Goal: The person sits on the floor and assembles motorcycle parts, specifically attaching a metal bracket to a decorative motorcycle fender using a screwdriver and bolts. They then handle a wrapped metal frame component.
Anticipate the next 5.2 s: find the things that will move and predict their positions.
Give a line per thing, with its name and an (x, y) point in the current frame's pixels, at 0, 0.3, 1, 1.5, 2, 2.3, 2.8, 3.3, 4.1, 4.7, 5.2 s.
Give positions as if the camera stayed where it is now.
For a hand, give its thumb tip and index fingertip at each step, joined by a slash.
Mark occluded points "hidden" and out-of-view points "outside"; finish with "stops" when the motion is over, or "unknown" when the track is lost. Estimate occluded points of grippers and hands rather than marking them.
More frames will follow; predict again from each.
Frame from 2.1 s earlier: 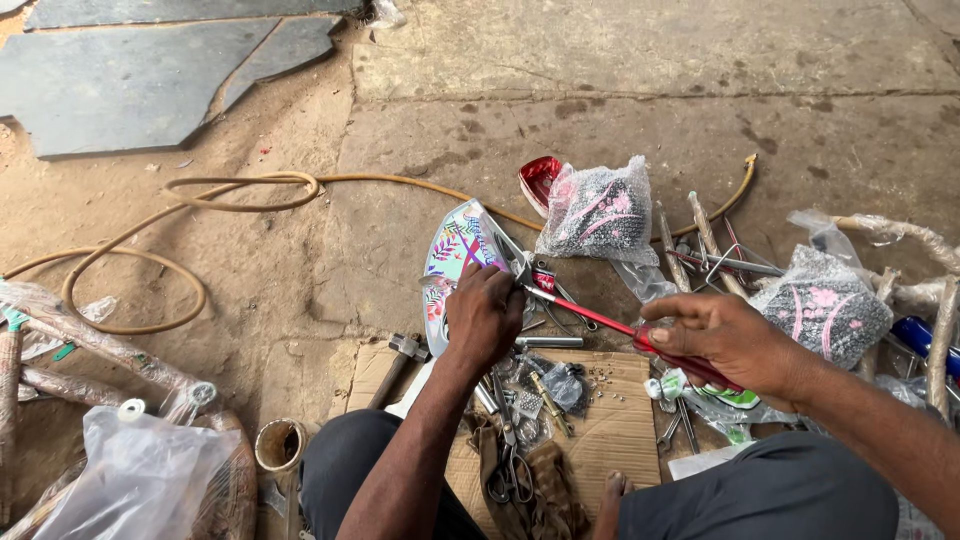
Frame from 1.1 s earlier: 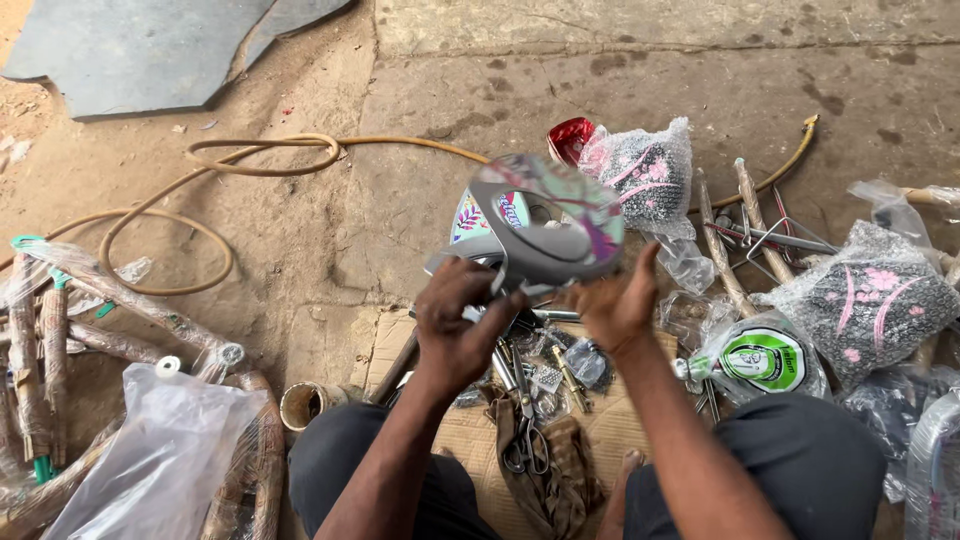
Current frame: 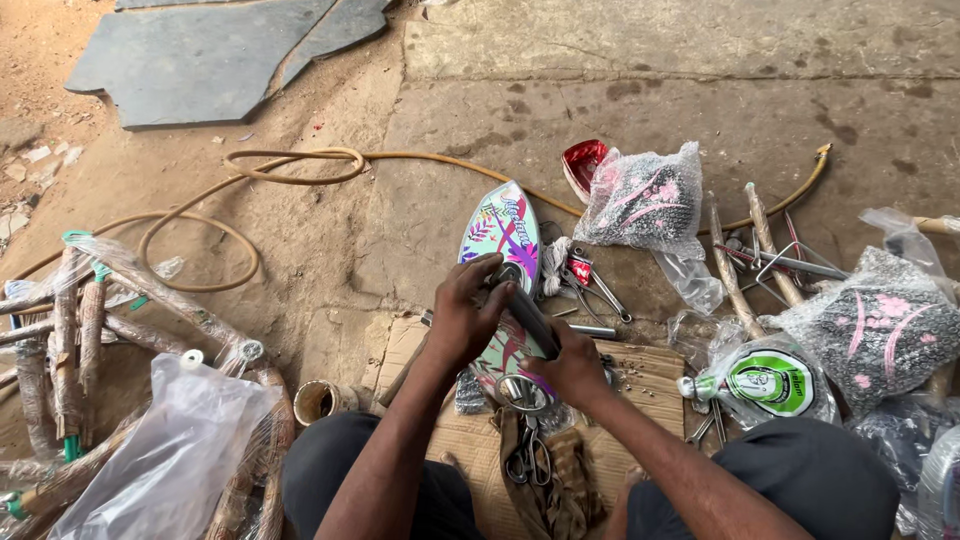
grey floral chain guard: (518, 339) (533, 358) (541, 357) (539, 367) (541, 368) (545, 358) (550, 312) (554, 303) (550, 302) (549, 299) (546, 292)
left hand: (510, 288)/(502, 261) (535, 309)/(538, 279) (544, 328)/(536, 315) (534, 335)/(530, 325) (529, 338)/(531, 333) (539, 329)/(531, 333) (543, 312)/(530, 317) (542, 307)/(537, 306) (544, 310)/(541, 305) (552, 312)/(548, 304) (563, 320)/(550, 317)
right hand: (523, 365)/(538, 321) (540, 338)/(539, 264) (547, 331)/(534, 293) (542, 337)/(528, 298) (540, 342)/(528, 298) (626, 306)/(627, 290) (641, 409)/(641, 398) (643, 403)/(631, 394) (628, 406)/(625, 394) (656, 313)/(657, 310) (569, 312)/(573, 301)

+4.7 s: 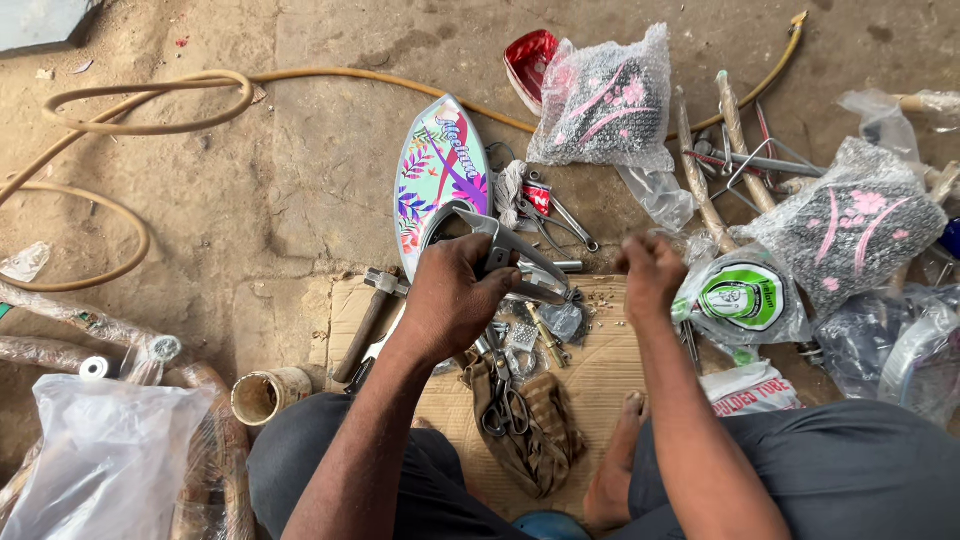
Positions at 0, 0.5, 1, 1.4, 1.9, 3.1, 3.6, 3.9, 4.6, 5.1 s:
grey floral chain guard: (510, 258) (506, 251) (504, 248) (504, 245) (504, 246) (492, 240) (502, 235) (496, 219) (509, 233) (534, 242)
red screwdriver: (394, 385) (394, 385) (394, 385) (394, 385) (394, 385) (394, 385) (394, 385) (394, 385) (485, 405) (757, 425)
left hand: (515, 275)/(510, 263) (530, 283)/(514, 280) (539, 290)/(528, 282) (541, 287)/(525, 284) (534, 281)/(528, 287) (528, 271)/(516, 274) (520, 252)/(506, 254) (528, 241)/(512, 240) (530, 244)/(503, 256) (564, 256)/(542, 259)
right hand: (626, 240)/(626, 236) (536, 272)/(539, 257) (541, 286)/(545, 272) (543, 281)/(545, 269) (549, 273)/(551, 265) (533, 264)/(546, 262) (538, 314)/(534, 322) (393, 383)/(396, 378) (480, 406)/(466, 377) (759, 423)/(749, 361)

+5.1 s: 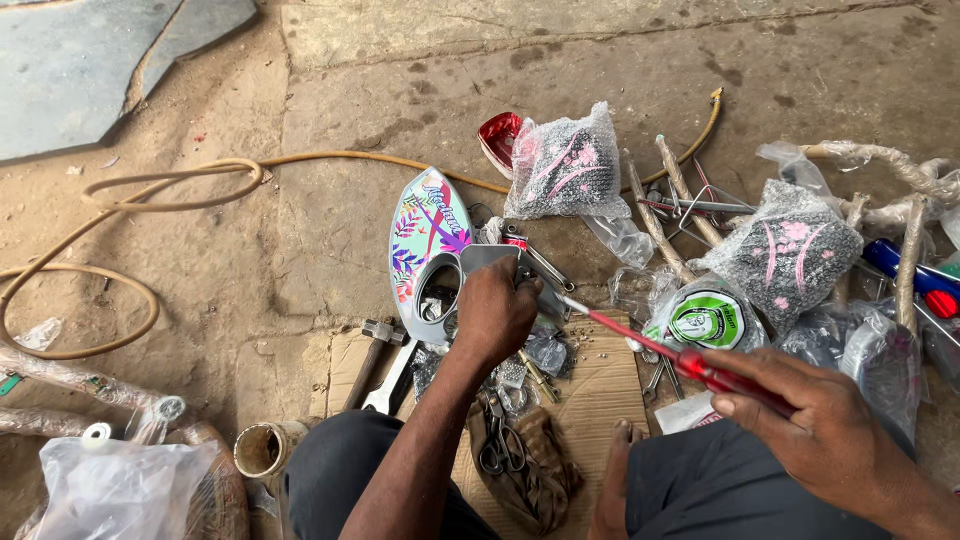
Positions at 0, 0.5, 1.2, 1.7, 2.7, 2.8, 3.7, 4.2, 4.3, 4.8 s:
grey floral chain guard: (513, 273) (510, 270) (513, 269) (503, 265) (499, 268) (498, 268) (495, 268) (494, 265) (495, 266) (488, 270)
red screwdriver: (675, 357) (679, 352) (690, 311) (684, 308) (676, 303) (673, 304) (657, 291) (662, 265) (657, 273) (666, 285)
right hand: (718, 407)/(702, 355) (699, 400)/(689, 342) (731, 333)/(744, 289) (706, 323)/(713, 294) (706, 336)/(695, 293) (702, 318)/(697, 290) (709, 325)/(693, 288) (697, 293)/(677, 254) (706, 300)/(657, 266) (685, 335)/(662, 293)

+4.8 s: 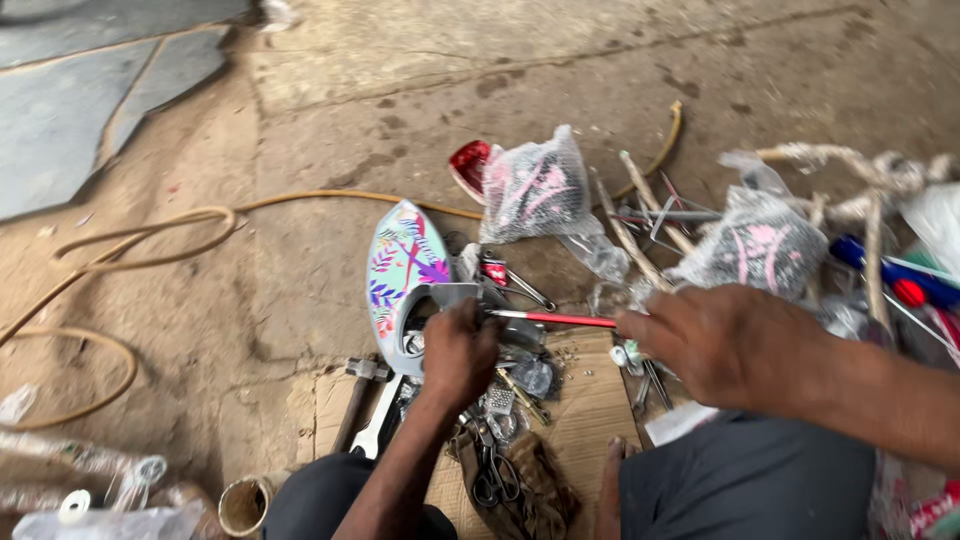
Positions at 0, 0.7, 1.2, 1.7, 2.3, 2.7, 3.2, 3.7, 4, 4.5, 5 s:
grey floral chain guard: (462, 303) (473, 306) (468, 305) (514, 248) (541, 222) (533, 213) (475, 256) (458, 300) (454, 299) (406, 288) (457, 274)
red screwdriver: (607, 322) (616, 324) (610, 324) (697, 267) (614, 252) (609, 255) (573, 271) (551, 299) (539, 310) (500, 337) (536, 341)
left hand: (498, 318)/(483, 324) (504, 319)/(495, 323) (499, 319)/(485, 329) (456, 294)/(452, 276) (528, 373)/(529, 339) (515, 381)/(509, 351) (522, 289)/(457, 226) (453, 274)/(384, 239) (447, 270)/(382, 238) (394, 268)/(346, 250) (438, 310)/(420, 279)
right hand: (655, 356)/(629, 315) (673, 347)/(643, 314) (657, 347)/(633, 308) (655, 263)/(654, 263) (607, 259)/(589, 239) (598, 277)/(583, 248) (549, 288)/(544, 263) (542, 298)/(541, 266) (532, 310)/(527, 280) (507, 332)/(492, 301) (541, 305)/(540, 298)

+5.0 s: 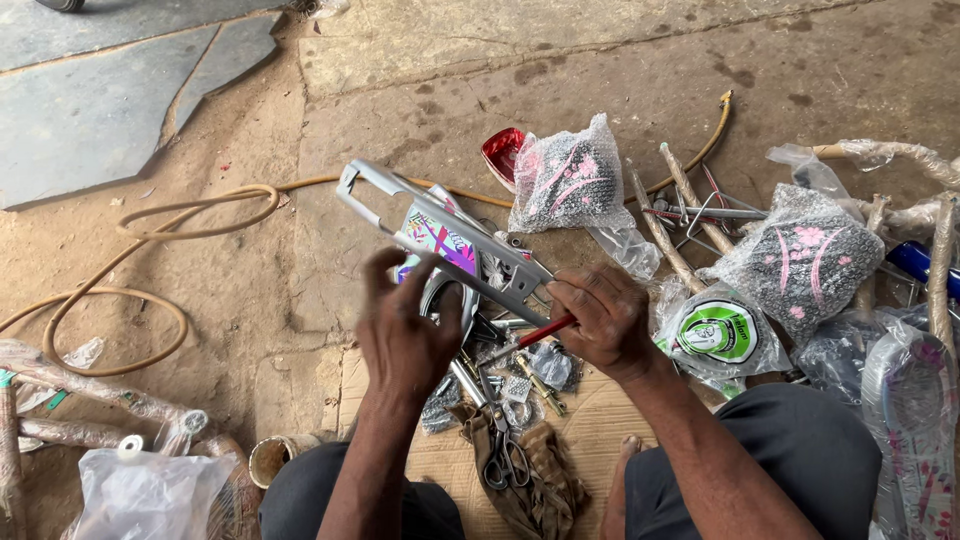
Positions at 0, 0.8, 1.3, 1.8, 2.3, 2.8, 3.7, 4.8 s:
grey floral chain guard: (473, 258) (489, 290) (503, 282) (493, 262) (463, 245) (470, 247) (493, 247) (463, 238)
red screwdriver: (547, 330) (534, 345) (544, 340) (583, 310) (632, 334) (647, 368) (615, 365) (610, 387)
left hand: (452, 293)/(437, 262) (502, 315)/(506, 316) (501, 303)/(508, 310) (488, 283)/(495, 288) (473, 273)/(472, 274) (475, 274)/(477, 274) (478, 276)/(486, 274) (486, 271)/(488, 264)
right hand: (556, 294)/(554, 287) (543, 324)/(532, 300) (554, 310)/(542, 299) (569, 300)/(565, 285) (617, 333)/(614, 324) (632, 368)/(628, 357) (615, 372)/(618, 369) (597, 384)/(608, 385)

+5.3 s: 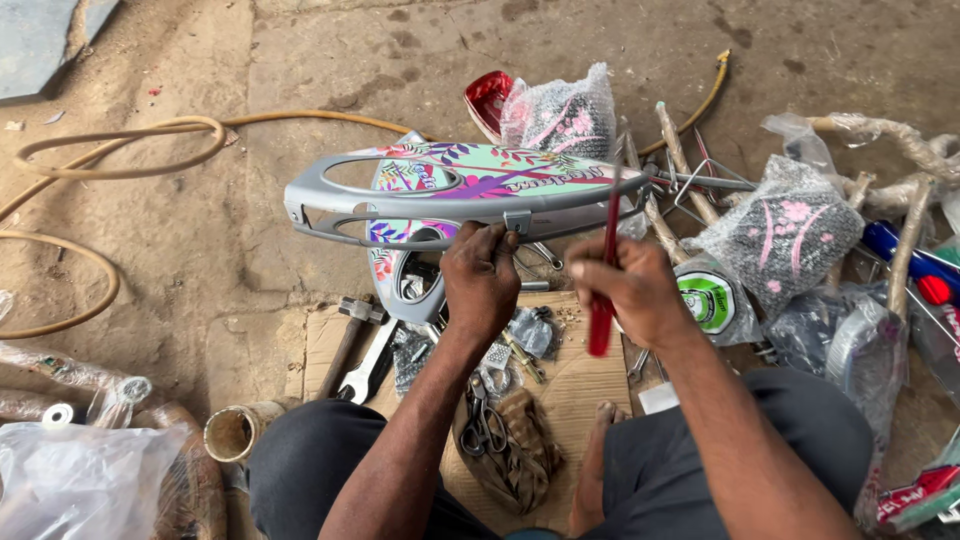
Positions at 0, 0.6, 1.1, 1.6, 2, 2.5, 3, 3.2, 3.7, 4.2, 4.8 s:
grey floral chain guard: (473, 187) (449, 183) (442, 179) (448, 188) (444, 187) (437, 186) (419, 171) (417, 160) (416, 143) (410, 149) (365, 139)
red screwdriver: (607, 262) (588, 239) (590, 242) (592, 247) (594, 246) (603, 239) (616, 240) (608, 256) (613, 243) (578, 242) (603, 293)
left hand: (510, 237)/(511, 228) (524, 242)/(526, 230) (527, 243)/(528, 227) (532, 243)/(532, 234) (534, 248)/(532, 234) (539, 251)/(534, 237) (537, 254)/(527, 220) (540, 249)/(527, 216) (550, 255)/(535, 210) (534, 241)/(523, 200) (476, 230)/(477, 197)
right hand: (575, 276)/(569, 270) (548, 246)/(552, 236) (548, 240)/(550, 229) (549, 239)/(555, 231) (547, 239)/(554, 235) (552, 240)/(559, 230) (554, 241)/(559, 234) (554, 245)/(556, 236) (565, 238)/(560, 234) (546, 227)/(545, 259) (596, 344)/(614, 285)

